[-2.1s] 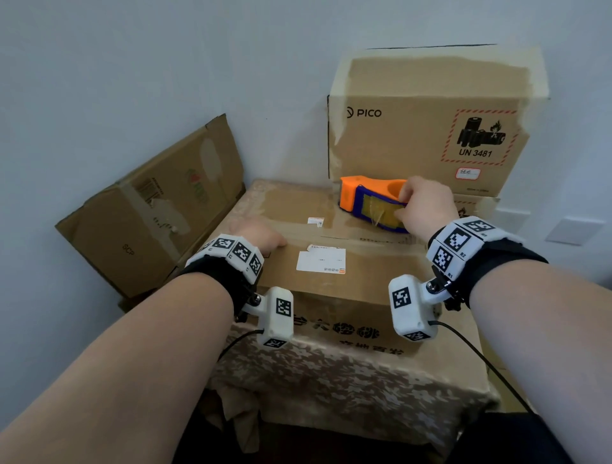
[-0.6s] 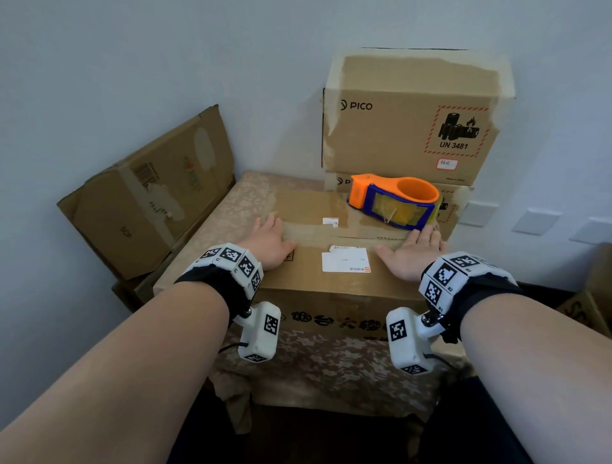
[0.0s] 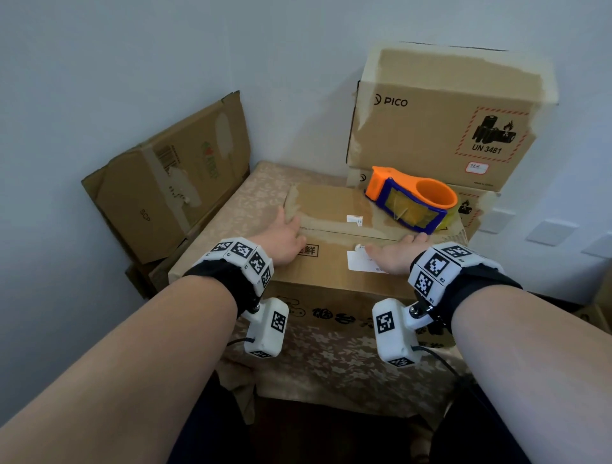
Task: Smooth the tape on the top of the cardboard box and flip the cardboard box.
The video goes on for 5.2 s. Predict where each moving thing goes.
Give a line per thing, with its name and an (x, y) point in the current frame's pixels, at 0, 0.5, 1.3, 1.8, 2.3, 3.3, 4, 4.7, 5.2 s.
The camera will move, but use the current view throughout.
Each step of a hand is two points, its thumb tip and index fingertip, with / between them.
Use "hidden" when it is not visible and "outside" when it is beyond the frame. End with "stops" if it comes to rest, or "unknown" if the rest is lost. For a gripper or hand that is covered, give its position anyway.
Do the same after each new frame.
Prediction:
left hand: (303, 237)/(293, 217) (284, 249)/(287, 246) (270, 248)/(278, 229) (269, 248)/(269, 228) (269, 247)/(272, 236) (330, 233)/(322, 236) (367, 242)/(359, 237) (336, 229)/(308, 224) (305, 212)/(286, 221)
right hand: (365, 245)/(413, 235) (315, 239)/(352, 225) (276, 240)/(293, 223) (284, 243)/(286, 237) (284, 250)/(294, 230) (388, 257)/(386, 243) (393, 257)/(393, 239) (418, 255)/(443, 237) (406, 256)/(443, 236)

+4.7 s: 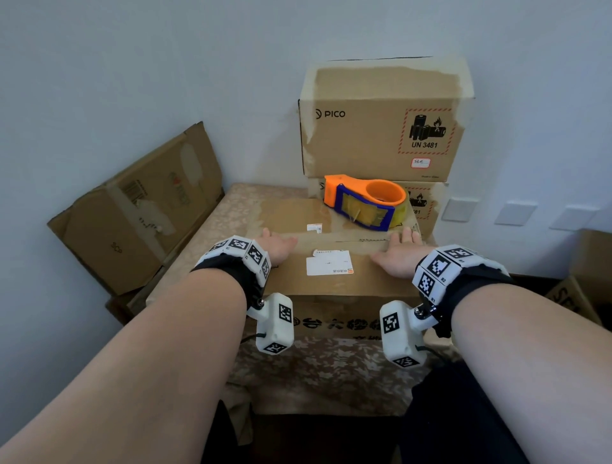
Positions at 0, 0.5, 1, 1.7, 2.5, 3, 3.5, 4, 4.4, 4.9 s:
cardboard box with white labels: (335, 264) (335, 264) (335, 264) (335, 264) (335, 264) (335, 264) (335, 264) (335, 264) (331, 265) (294, 262)
left hand: (293, 236)/(269, 235) (261, 224)/(249, 235) (255, 214)/(252, 230) (238, 213)/(254, 233) (247, 215)/(247, 230) (266, 223)/(254, 233) (280, 239)/(266, 243) (291, 268)/(263, 251) (279, 295)/(261, 244) unknown
right hand: (372, 250)/(397, 230) (363, 253)/(397, 230) (326, 249)/(342, 251) (249, 262)/(263, 238) (250, 260)/(256, 236) (305, 251)/(310, 251) (379, 247)/(363, 245) (380, 249)/(374, 238) (369, 252)/(372, 235) unknown

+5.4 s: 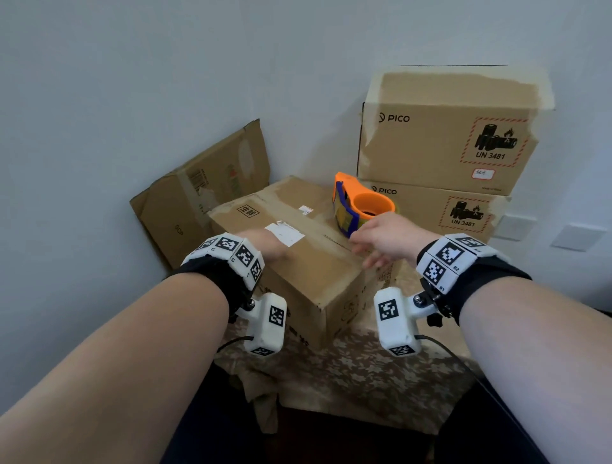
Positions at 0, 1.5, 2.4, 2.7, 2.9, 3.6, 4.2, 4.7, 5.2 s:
orange and blue tape gun: (362, 206) (362, 206) (356, 202) (334, 201) (322, 203) (319, 207) (325, 208) (337, 225) (328, 234)
cardboard box with white labels: (306, 254) (316, 241) (310, 237) (307, 231) (298, 231) stops
left hand: (284, 256)/(268, 248) (304, 291)/(299, 240) (274, 276)/(292, 233) (249, 246)/(258, 234) (259, 215)/(268, 199) (263, 204)/(273, 207) (242, 199)/(248, 205) (227, 221)/(229, 232) (231, 244)/(231, 261)
right hand: (352, 236)/(350, 240) (377, 218)/(394, 236) (342, 213)/(354, 219) (351, 177)/(350, 195) (337, 162)/(344, 188) (342, 170)/(336, 190) (330, 168)/(329, 190) (333, 190)/(338, 203) (312, 199)/(331, 211)

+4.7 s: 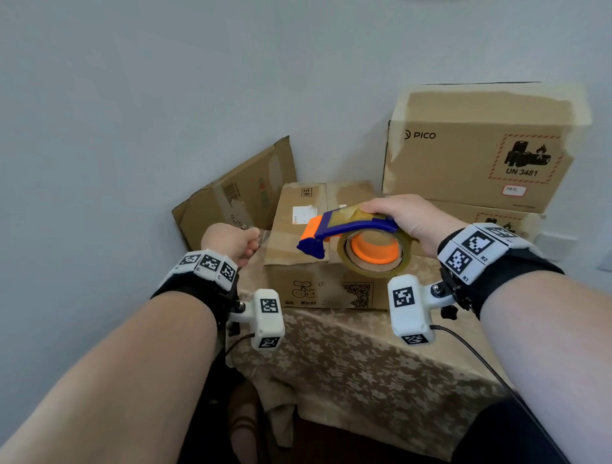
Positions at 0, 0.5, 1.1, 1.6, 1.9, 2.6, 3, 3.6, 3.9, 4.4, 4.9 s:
orange and blue tape gun: (360, 238) (352, 246) (346, 247) (345, 247) (344, 248) (318, 249) (327, 243) stops
left hand: (256, 231)/(257, 241) (259, 252)/(258, 268) (256, 257)/(258, 273) (256, 259)/(256, 277) (256, 265)/(258, 283) (260, 261)/(265, 281) (258, 262)/(266, 287) (237, 246)/(267, 256) (241, 249)/(277, 267) (250, 250)/(273, 258) (273, 294)/(273, 252)
right hand: (357, 204)/(361, 216) (337, 213)/(355, 224) (331, 213)/(350, 226) (328, 216)/(350, 229) (329, 215)/(348, 229) (306, 283)/(286, 236) (314, 270)/(264, 257) (315, 276)/(264, 260) (313, 276)/(264, 261) (313, 276)/(265, 261) (317, 274)/(273, 261)

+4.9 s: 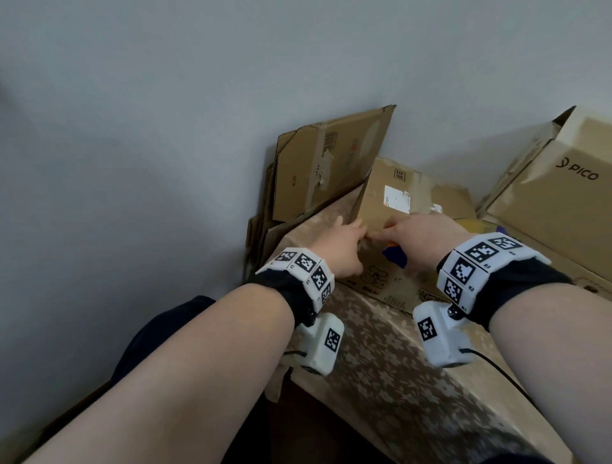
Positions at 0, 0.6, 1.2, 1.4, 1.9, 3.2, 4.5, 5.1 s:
orange and blue tape gun: (435, 242) (463, 250) (458, 255) (463, 258) (514, 273) (444, 248) (478, 274) (472, 275)
cardboard box with white labels: (404, 228) (404, 228) (404, 228) (404, 228) (409, 240) (374, 220) (382, 223) (389, 223)
left hand: (354, 269)/(365, 226) (384, 282)/(384, 250) (393, 290)/(389, 243) (394, 289)/(398, 238) (398, 288)/(400, 229) (359, 238)/(373, 214) (359, 248)/(373, 215) (381, 272)/(404, 227)
right hand: (408, 269)/(363, 235) (445, 249)/(456, 197) (487, 218)/(468, 239) (486, 227)/(472, 245) (535, 241)/(519, 257) (461, 212)/(448, 236) (485, 240)/(487, 260) (485, 245)/(475, 265)

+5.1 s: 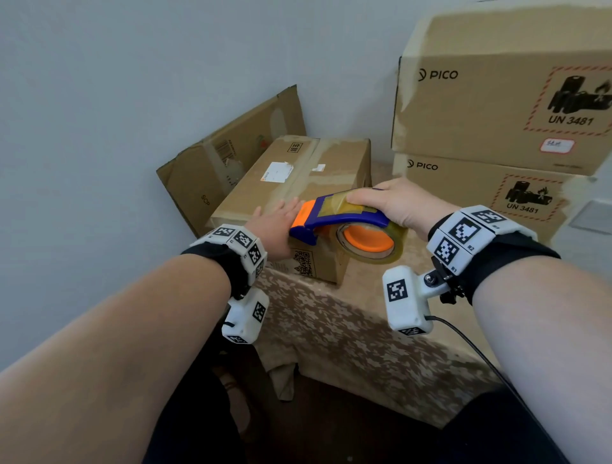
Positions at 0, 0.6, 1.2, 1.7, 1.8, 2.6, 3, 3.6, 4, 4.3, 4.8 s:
orange and blue tape gun: (350, 226) (373, 227) (395, 240) (394, 247) (399, 247) (411, 263) (397, 257) (434, 268) (425, 256) (416, 266) hidden
cardboard box with white labels: (297, 203) (300, 202) (302, 201) (305, 198) (312, 195) (312, 195) (312, 195) (312, 195) (312, 195) (312, 195) (305, 196)
left hand: (293, 253)/(303, 201) (296, 255)/(302, 200) (315, 259)/(316, 197) (333, 271)/(339, 199) (334, 272)/(340, 200) (356, 233)/(337, 204) (340, 238)/(336, 199) (335, 239)/(342, 196) (328, 242)/(344, 193) (327, 240)/(345, 190) (309, 260)/(329, 199)
right hand: (342, 193)/(357, 213) (363, 193)/(373, 214) (388, 207)/(396, 225) (398, 219)/(401, 237) (407, 218)/(410, 233) (407, 232)/(413, 252) (387, 219)/(411, 239) (429, 232)/(439, 251) (419, 258)/(447, 261) (405, 281)/(433, 278) (357, 233)/(341, 201)

